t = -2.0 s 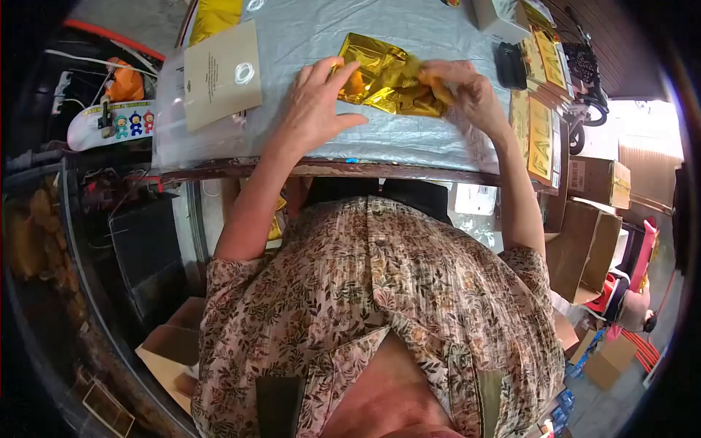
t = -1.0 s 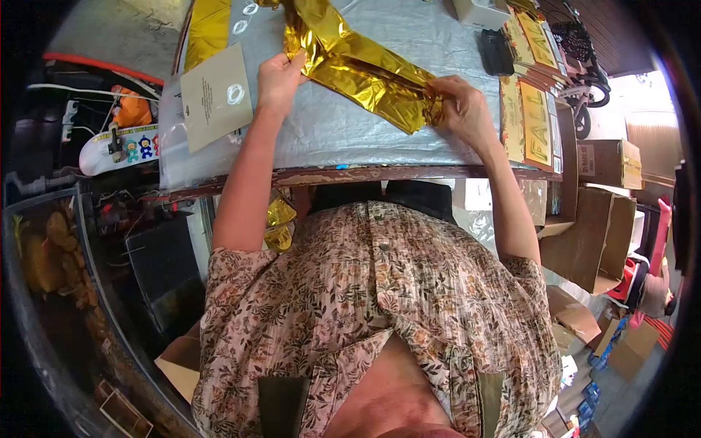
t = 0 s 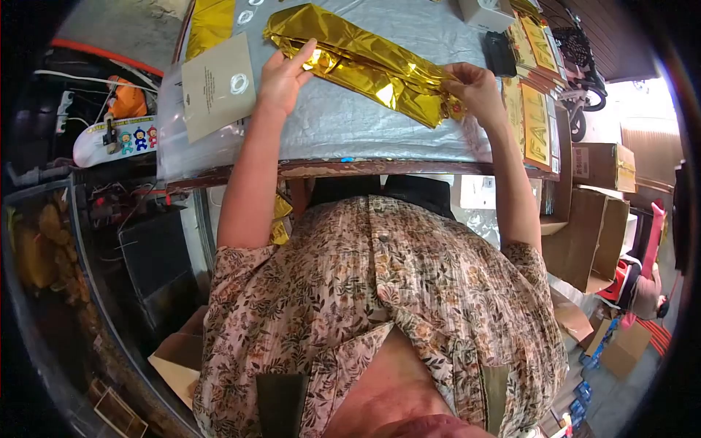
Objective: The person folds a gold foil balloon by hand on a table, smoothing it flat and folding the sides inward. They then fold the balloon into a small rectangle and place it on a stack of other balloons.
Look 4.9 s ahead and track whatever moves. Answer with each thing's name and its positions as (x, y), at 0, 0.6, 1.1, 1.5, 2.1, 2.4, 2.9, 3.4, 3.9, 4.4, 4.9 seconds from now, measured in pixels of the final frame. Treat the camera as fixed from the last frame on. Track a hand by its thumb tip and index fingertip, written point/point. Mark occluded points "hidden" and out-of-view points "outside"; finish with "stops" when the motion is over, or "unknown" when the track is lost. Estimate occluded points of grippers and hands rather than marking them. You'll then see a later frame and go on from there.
gold foil balloon: (367, 64) (366, 66) (357, 53) (355, 55) (359, 60) (378, 59) (381, 68) (386, 72) (390, 88) stops
left hand: (312, 46)/(306, 42) (317, 58)/(307, 48) (323, 57)/(304, 44) (325, 55)/(317, 47) (381, 36)/(383, 31) (404, 4)/outside (362, 71)/(358, 45) (342, 106)/(355, 92) (362, 108)/(395, 89) (367, 110)/(396, 86) (346, 113)/(381, 97)
right hand: (444, 82)/(441, 74) (446, 78)/(442, 75) (388, 71)/(390, 40) (374, 71)/(369, 52) (439, 52)/(455, 6) (454, 73)/(471, 45) (464, 91)/(476, 75) (446, 125)/(443, 101) (463, 154)/(454, 131) (494, 142)/(480, 115) (416, 116)/(421, 80)

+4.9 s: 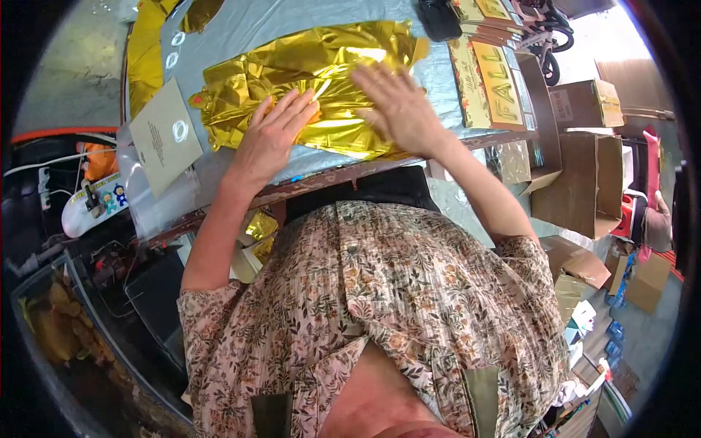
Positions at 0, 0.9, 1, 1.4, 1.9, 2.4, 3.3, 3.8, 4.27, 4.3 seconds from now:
gold foil balloon: (320, 88) (306, 96) (310, 94) (316, 95) (306, 96) (308, 91) (306, 90) (308, 88) stops
left hand: (284, 130)/(314, 104) (303, 71)/(304, 37) (309, 68)/(311, 37) (305, 69)/(311, 40) (306, 74)/(307, 39) (259, 64)/(257, 45) (228, 93)/(207, 54) (194, 110)/(214, 98) (217, 94)/(239, 80) (217, 89)/(238, 76)
right hand: (358, 112)/(353, 72) (307, 100)/(313, 46) (305, 98)/(318, 48) (385, 82)/(411, 41) (310, 70)/(312, 34) (317, 57)/(316, 24) (314, 75)/(321, 52) (316, 76)/(317, 44) stops

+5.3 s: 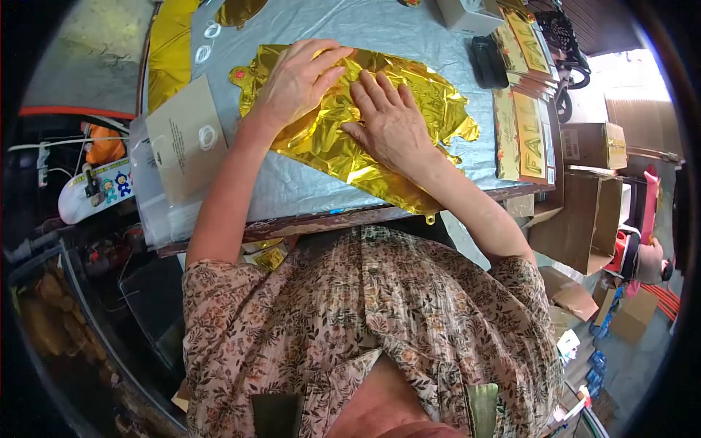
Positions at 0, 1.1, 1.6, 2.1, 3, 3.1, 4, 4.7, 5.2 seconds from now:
left hand: (340, 70)/(347, 51) (345, 75)/(351, 55) (349, 76)/(346, 55) (325, 75)/(321, 58) (315, 77)/(314, 62) (315, 76)/(314, 61) (274, 78)/(277, 65) (283, 159)/(307, 125) (295, 140)/(313, 122)

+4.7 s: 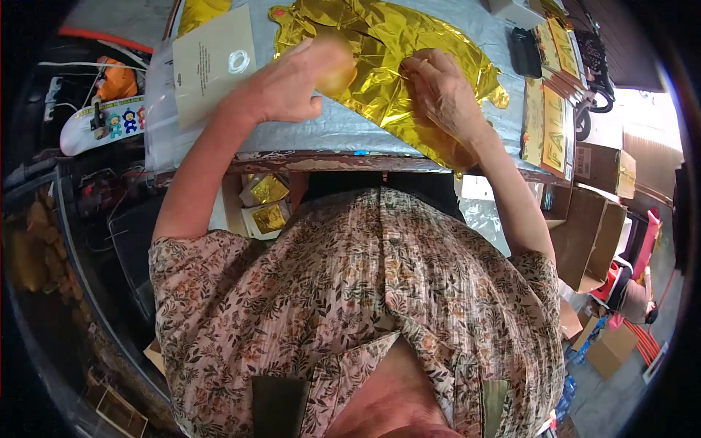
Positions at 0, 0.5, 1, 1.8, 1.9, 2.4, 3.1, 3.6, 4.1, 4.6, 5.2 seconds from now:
gold foil balloon: (392, 72) (394, 73) (407, 58) (403, 48) (404, 48) (406, 46) (401, 43) (397, 44) (404, 46) (403, 47) (412, 47)
left hand: (316, 90)/(349, 60) (331, 76)/(354, 61) (343, 59)/(350, 56) (368, 54)/(347, 41) (380, 55)/(358, 41) (393, 55)/(366, 42) (391, 49)/(366, 41) (381, 55)/(376, 29) (391, 66)/(374, 35) (388, 64)/(388, 30) (429, 91)/(442, 53)
right hand: (415, 76)/(407, 62) (410, 88)/(407, 64) (396, 133)/(403, 62) (420, 60)/(421, 63) (419, 61)/(421, 64) (493, 31)/(460, 53) (468, 72)/(466, 72) (468, 74)/(465, 76) (464, 93)/(464, 76) (465, 95)/(474, 82) (472, 63)/(480, 58)

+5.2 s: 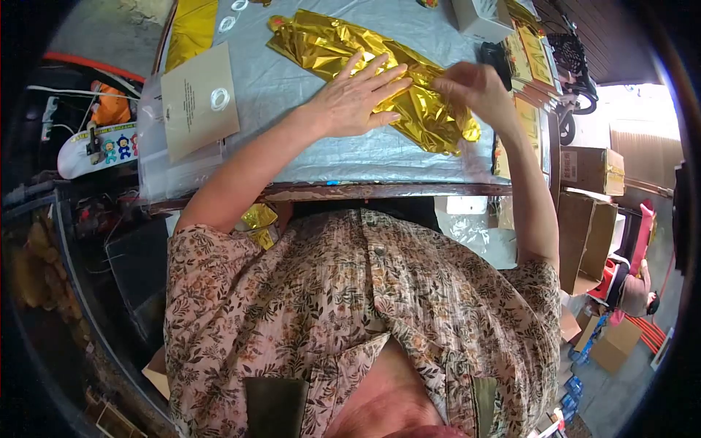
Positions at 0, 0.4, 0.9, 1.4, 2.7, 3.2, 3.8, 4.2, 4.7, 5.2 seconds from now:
gold foil balloon: (378, 77) (370, 80) (361, 88) (359, 82) (358, 93) stops
left hand: (396, 118)/(407, 79) (353, 75)/(329, 29) (354, 53)/(337, 10) (355, 50)/(352, 12) (351, 48)/(349, 16) (345, 77)/(338, 36) (338, 49)/(323, 47) (334, 34)/(323, 23) (334, 44)/(323, 46) (333, 34)/(333, 29)
right hand: (436, 87)/(445, 80) (433, 87)/(441, 87) (414, 105)/(420, 104) (392, 56)/(382, 32) (368, 89)/(363, 72) (371, 87)/(364, 70) (365, 93)/(355, 73) (363, 99)/(344, 84) (365, 102)/(344, 89) (366, 103)/(344, 91)

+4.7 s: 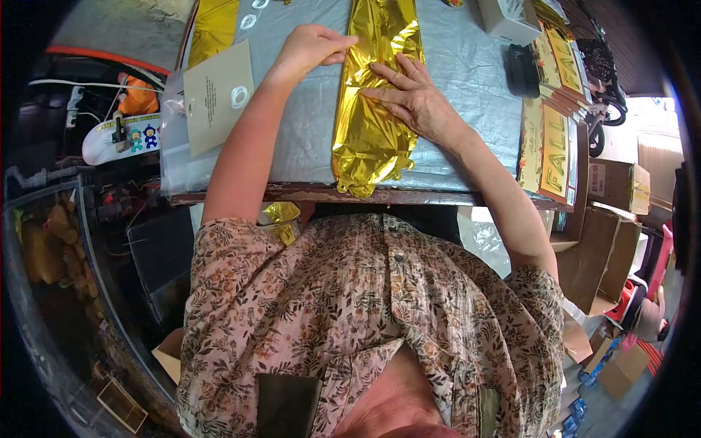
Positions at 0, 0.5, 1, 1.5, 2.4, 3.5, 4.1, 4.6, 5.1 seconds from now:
gold foil balloon: (378, 88) (377, 89) (377, 89) (379, 89) (383, 88) (386, 100) (377, 109) (381, 103) (378, 98)
left hand: (354, 43)/(345, 45) (354, 32)/(355, 28) (354, 57)/(350, 30) (351, 29)/(349, 19) (353, 27)/(353, 14) (399, 78)/(386, 37) (386, 62)/(390, 40) (389, 57)/(390, 38) (375, 44)/(374, 21)
right hand: (387, 104)/(364, 89) (388, 104)/(365, 91) (387, 105)/(366, 91) (360, 122)/(336, 95) (361, 156)/(334, 120) (404, 55)/(398, 34) (410, 56)/(404, 35) (402, 39)/(394, 15) (390, 57)/(385, 48)

